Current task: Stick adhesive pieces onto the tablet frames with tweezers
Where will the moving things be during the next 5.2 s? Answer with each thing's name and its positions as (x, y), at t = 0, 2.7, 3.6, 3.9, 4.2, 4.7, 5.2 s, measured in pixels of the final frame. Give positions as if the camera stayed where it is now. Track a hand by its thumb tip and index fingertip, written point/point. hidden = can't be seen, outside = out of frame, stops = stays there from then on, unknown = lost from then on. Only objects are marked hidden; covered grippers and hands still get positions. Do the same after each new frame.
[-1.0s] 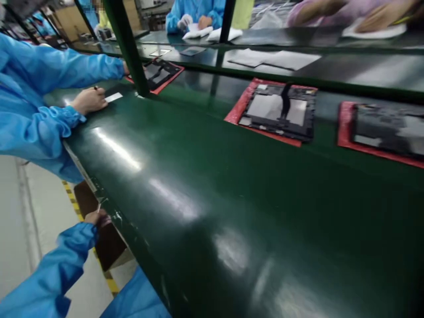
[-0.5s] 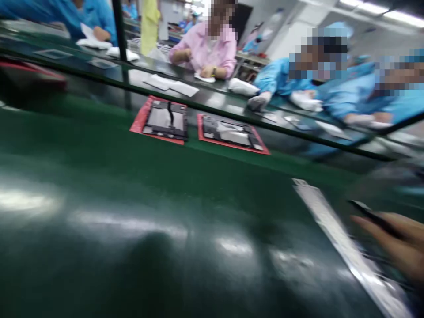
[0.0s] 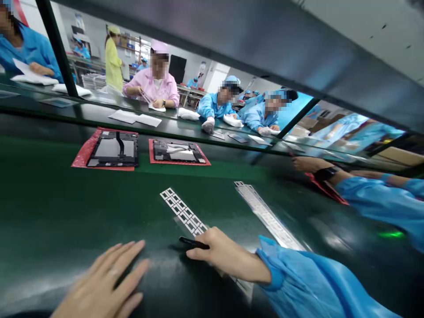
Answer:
black tweezers: (194, 243) (244, 192) (228, 183) (229, 183) (237, 184) (242, 241) (188, 244)
black tablet frame on red bubble wrap: (178, 152) (188, 255) (195, 256) (196, 259) (195, 261) (196, 273) (191, 281)
clear strip of white adhesive pieces: (202, 231) (239, 238) stops
small white L-shaped adhesive piece: hidden hidden hidden hidden (212, 194) (213, 285) (159, 274)
left hand: (150, 286)/(158, 256) (184, 218)/(184, 218) (211, 215)/(211, 202) (211, 215)/(211, 202) (213, 214)/(210, 201) (140, 277)/(157, 227) outside/(156, 293)
right hand: (189, 247)/(204, 256) (240, 188)/(239, 195) (220, 180)/(218, 183) (220, 180)/(219, 183) (229, 181)/(230, 184) (232, 244)/(234, 252) (180, 244)/(181, 246)

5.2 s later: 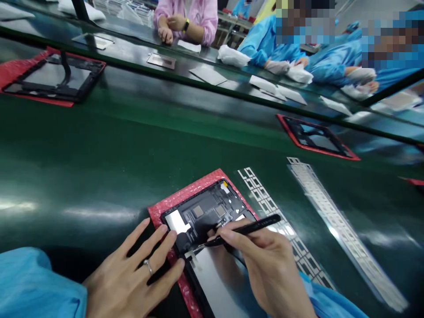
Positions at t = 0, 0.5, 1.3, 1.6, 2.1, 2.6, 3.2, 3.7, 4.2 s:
black tweezers: (235, 233) (233, 230) (231, 227) (233, 228) (232, 228) (233, 227) (232, 226) (233, 228) (249, 232)
black tablet frame on red bubble wrap: (219, 256) (214, 247) (213, 243) (214, 243) (214, 243) (214, 244) (213, 243) (214, 244) (218, 247)
left hand: (164, 315)/(185, 265) (173, 288)/(191, 264) (172, 283)/(189, 262) (168, 280)/(186, 261) (167, 279)/(186, 263) (171, 282)/(187, 259) (169, 273)/(187, 260) (170, 272)/(189, 258) (191, 298)/(196, 253)
right hand: (222, 229)/(224, 232) (218, 230)/(218, 229) (217, 228)/(216, 225) (218, 229)/(216, 229) (219, 229)/(217, 229) (218, 231)/(218, 228) (219, 228)/(217, 228) (219, 229)/(216, 230) (230, 231)/(228, 229)

